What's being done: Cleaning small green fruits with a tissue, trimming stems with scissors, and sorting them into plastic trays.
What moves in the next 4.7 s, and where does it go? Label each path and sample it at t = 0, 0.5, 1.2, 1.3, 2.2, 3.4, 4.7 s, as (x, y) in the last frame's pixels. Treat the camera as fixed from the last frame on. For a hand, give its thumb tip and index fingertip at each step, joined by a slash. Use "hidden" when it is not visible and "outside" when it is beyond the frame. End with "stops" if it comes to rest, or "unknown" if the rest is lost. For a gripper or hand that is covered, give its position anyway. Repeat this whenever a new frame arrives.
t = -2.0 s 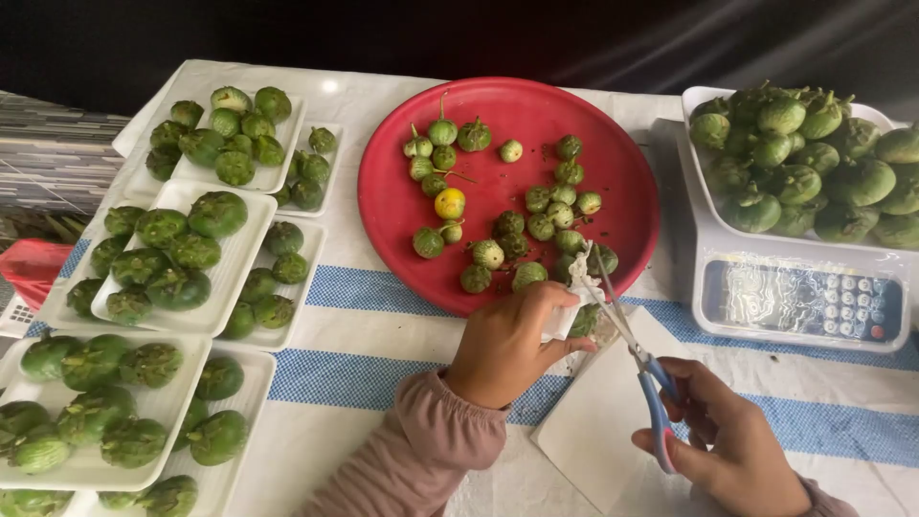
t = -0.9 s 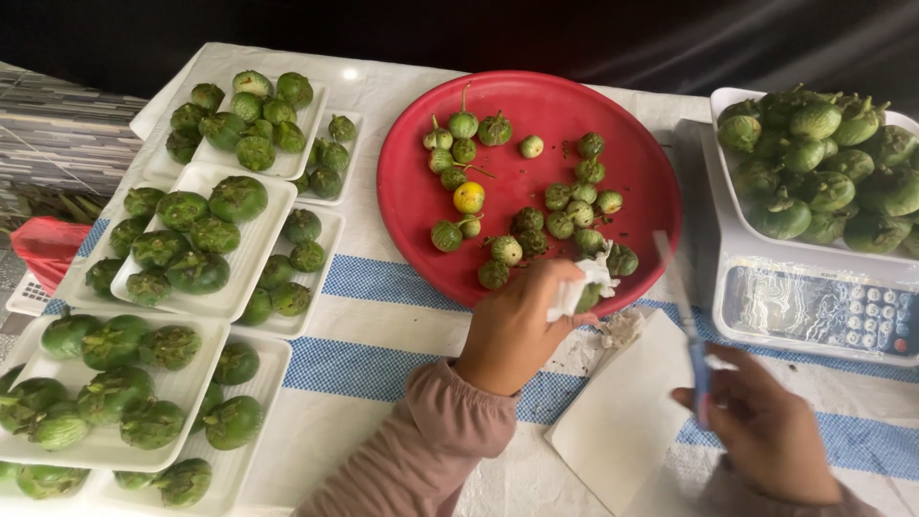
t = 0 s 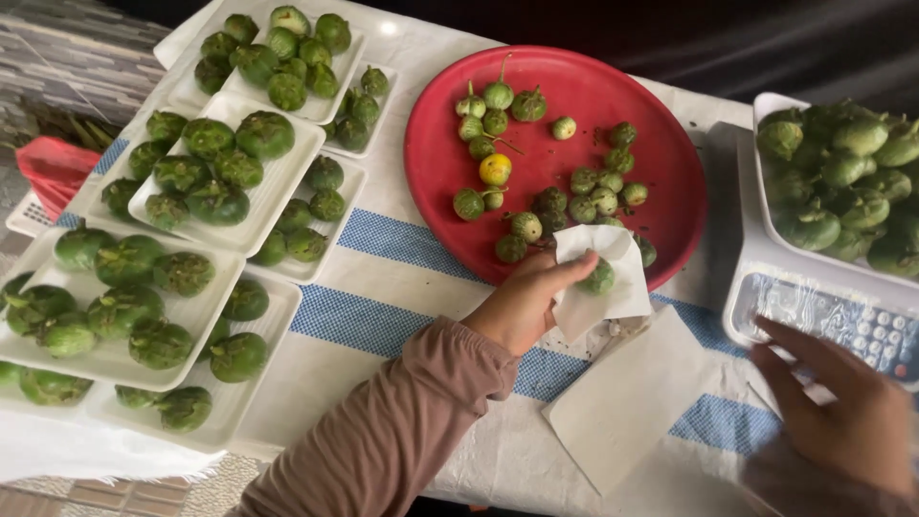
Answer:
white wiping tissue: (600, 281) (591, 285) (596, 287) (594, 294) (597, 310) (603, 304) (589, 313)
small round green eggplant: (596, 276) (610, 283) (587, 252) (591, 256) (608, 286) (617, 277) (623, 283)
left hand: (594, 253)/(605, 249) (565, 268)/(581, 270) (591, 258)/(590, 246) (592, 257)/(590, 246) (598, 310)/(586, 275) (615, 289)/(606, 262) (603, 267)/(612, 250)
right hand: (760, 355)/(760, 321) (606, 295)/(625, 279) (627, 285)/(617, 261) (611, 290)/(611, 283) (644, 295)/(639, 270) (627, 303)/(640, 284) (613, 308)/(636, 260)

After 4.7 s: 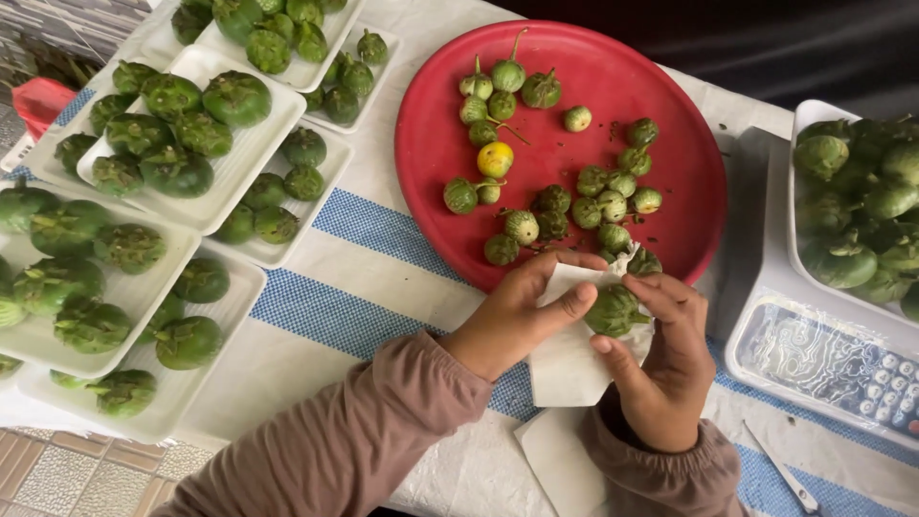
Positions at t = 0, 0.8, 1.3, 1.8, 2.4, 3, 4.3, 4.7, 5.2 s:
white wiping tissue: (570, 337) (597, 307) (600, 308) (598, 309) (593, 324) (598, 305) (596, 311) (591, 292) (593, 291)
small round green eggplant: (613, 309) (612, 301) (623, 302) (665, 292) (634, 285) (675, 281) (646, 287) (626, 288) (602, 299)
left hand: (592, 290)/(607, 268) (591, 297)/(610, 269) (592, 302)/(617, 265) (578, 274)/(603, 281) (591, 291)/(617, 287) (576, 275)/(602, 275) (587, 292)/(616, 274) (590, 296)/(617, 262) (577, 277)/(606, 279)
right hand: (598, 335)/(631, 284) (591, 325)/(632, 281) (596, 320)/(647, 290) (650, 316)/(684, 275) (610, 303)/(661, 273) (691, 300)/(681, 272) (631, 298)/(668, 278) (604, 301)/(649, 282) (585, 318)/(625, 283)

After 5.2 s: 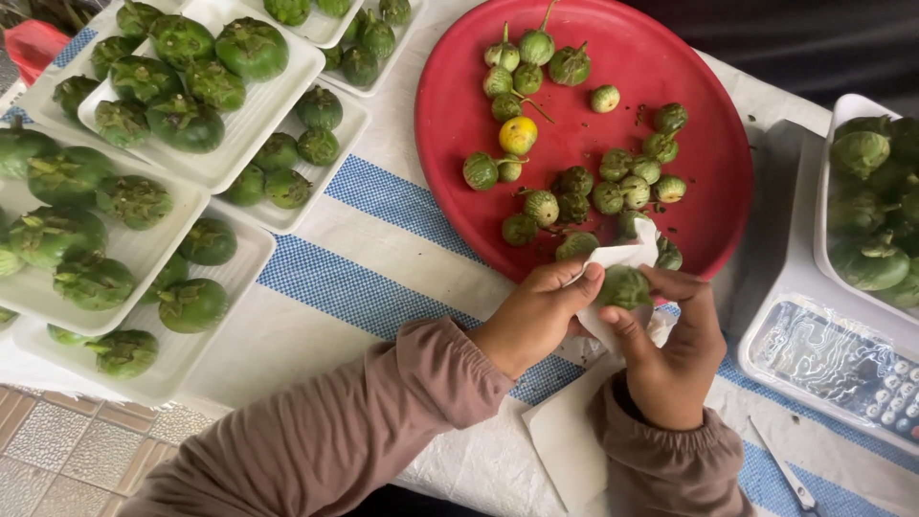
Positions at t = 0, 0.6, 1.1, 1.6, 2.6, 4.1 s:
small round green eggplant: (623, 289) (628, 287) (685, 283) (651, 280) (645, 290) (644, 289)
left hand: (601, 265)/(627, 269) (606, 275)/(631, 274) (598, 260)/(614, 276) (606, 270)/(598, 258) (607, 267)/(619, 267) (609, 268)/(613, 264)
right hand: (605, 307)/(648, 274) (610, 303)/(654, 261) (725, 295)/(677, 275) (629, 293)/(682, 287) (626, 302)/(666, 275) (630, 301)/(667, 274)

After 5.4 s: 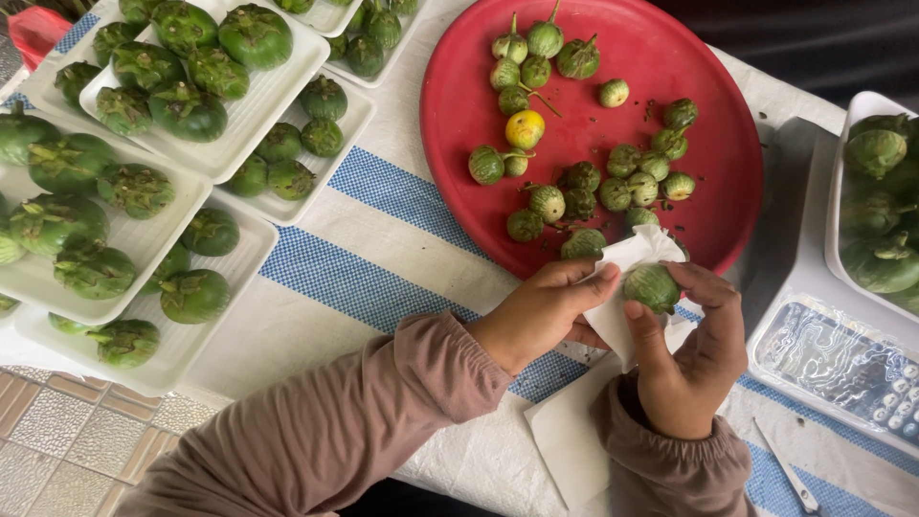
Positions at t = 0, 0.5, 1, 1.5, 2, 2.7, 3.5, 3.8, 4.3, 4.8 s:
white wiping tissue: (620, 289) (618, 289) (614, 285) (632, 292) (620, 291) (607, 276) (517, 174) (522, 177) (437, 123) (425, 115)
small round green eggplant: (650, 289) (643, 287) (641, 285) (672, 276) (688, 280) (722, 287) outside hidden hidden hidden
left hand: (617, 268)/(635, 272) (616, 272)/(643, 249) (606, 254)/(623, 264) (636, 295)/(639, 253) (600, 264)/(608, 249) (580, 254)/(603, 241) (505, 177)/(502, 144) (507, 182)/(516, 152) (408, 131)/(399, 119) (394, 102)/(404, 118)
right hand: (634, 299)/(675, 272) (620, 295)/(655, 270) (620, 296)/(659, 271) (659, 292)/(699, 262) (724, 297)/(695, 276) (705, 301)/(749, 283) outside outside (692, 169)/(716, 128) (568, 175)/(562, 149)

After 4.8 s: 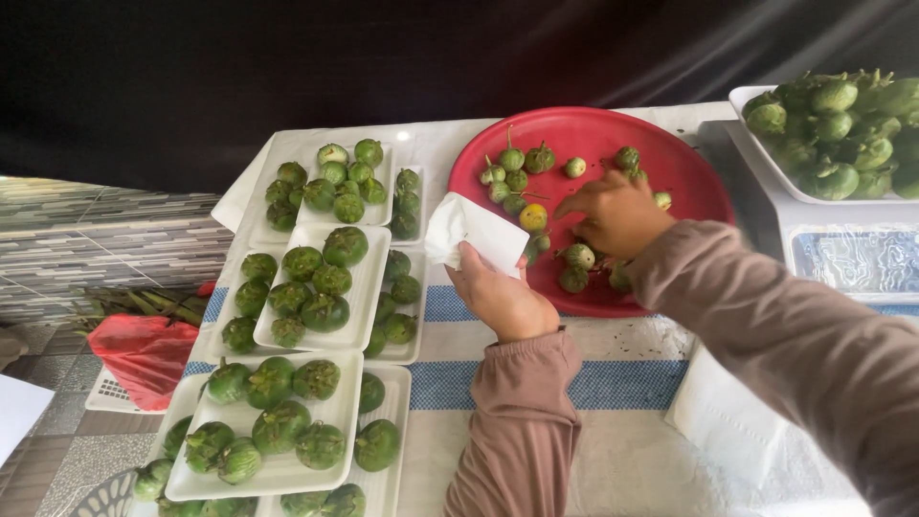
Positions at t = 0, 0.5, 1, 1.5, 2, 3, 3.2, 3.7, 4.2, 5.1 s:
white wiping tissue: (475, 236) (484, 236) (487, 235) (594, 236) (653, 264) (670, 266) (661, 274) (665, 280) (679, 270) (660, 274)
small yellow-green eggplant: (533, 217) (548, 214) (570, 210) (673, 239) (680, 272) (684, 269) (686, 278) (698, 251) (680, 282) (691, 275)
left hand: (458, 236)/(459, 245) (464, 233)/(465, 242) (470, 231)/(464, 242) (584, 235)/(588, 217) (650, 265)/(654, 255) (677, 266)/(665, 266) (668, 273)/(656, 291) (654, 269)/(648, 265) (670, 270)/(662, 259) (639, 269)/(640, 267)
right hand: (573, 230)/(559, 216) (557, 220)/(547, 209) (576, 228)/(566, 197) (686, 260)/(692, 219) (676, 297)/(698, 247) (679, 293)/(692, 250) (684, 297)/(688, 257) (699, 271)/(710, 236) (678, 301)/(687, 262) (699, 295)/(690, 257)

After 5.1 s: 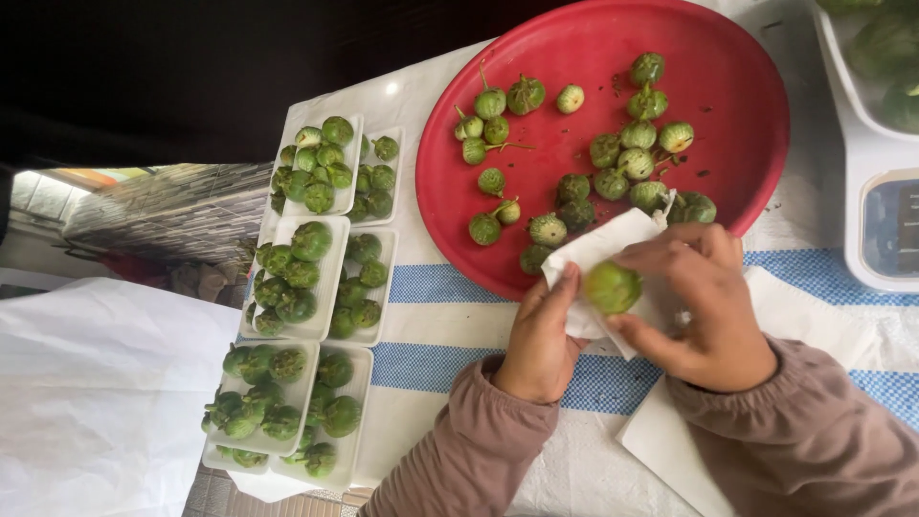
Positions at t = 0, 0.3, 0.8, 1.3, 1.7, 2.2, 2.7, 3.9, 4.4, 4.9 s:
white wiping tissue: (610, 267) (607, 268) (618, 278) (611, 261) (618, 277) (622, 284) (615, 277) (629, 290) (618, 274) (624, 268)
small yellow-green eggplant: (612, 287) (612, 293) (664, 229) (616, 273) (658, 239) (660, 236) (672, 236) (669, 235) (631, 277) (642, 264)
left hand: (572, 267)/(595, 254) (576, 269)/(596, 263) (579, 272)/(596, 251) (573, 268)/(597, 246) (579, 273)/(602, 255) (585, 276)/(608, 266) (569, 267)/(590, 243) (603, 284)/(625, 280) (592, 273)/(617, 253) (595, 271)/(613, 295)
right hand: (612, 316)/(617, 262) (598, 317)/(602, 273) (645, 253)/(678, 214) (612, 299)/(626, 254) (641, 266)/(679, 228) (644, 261)/(678, 214) (664, 259)/(693, 216) (642, 255)/(686, 218) (620, 292)/(639, 254) (633, 277)/(656, 240)

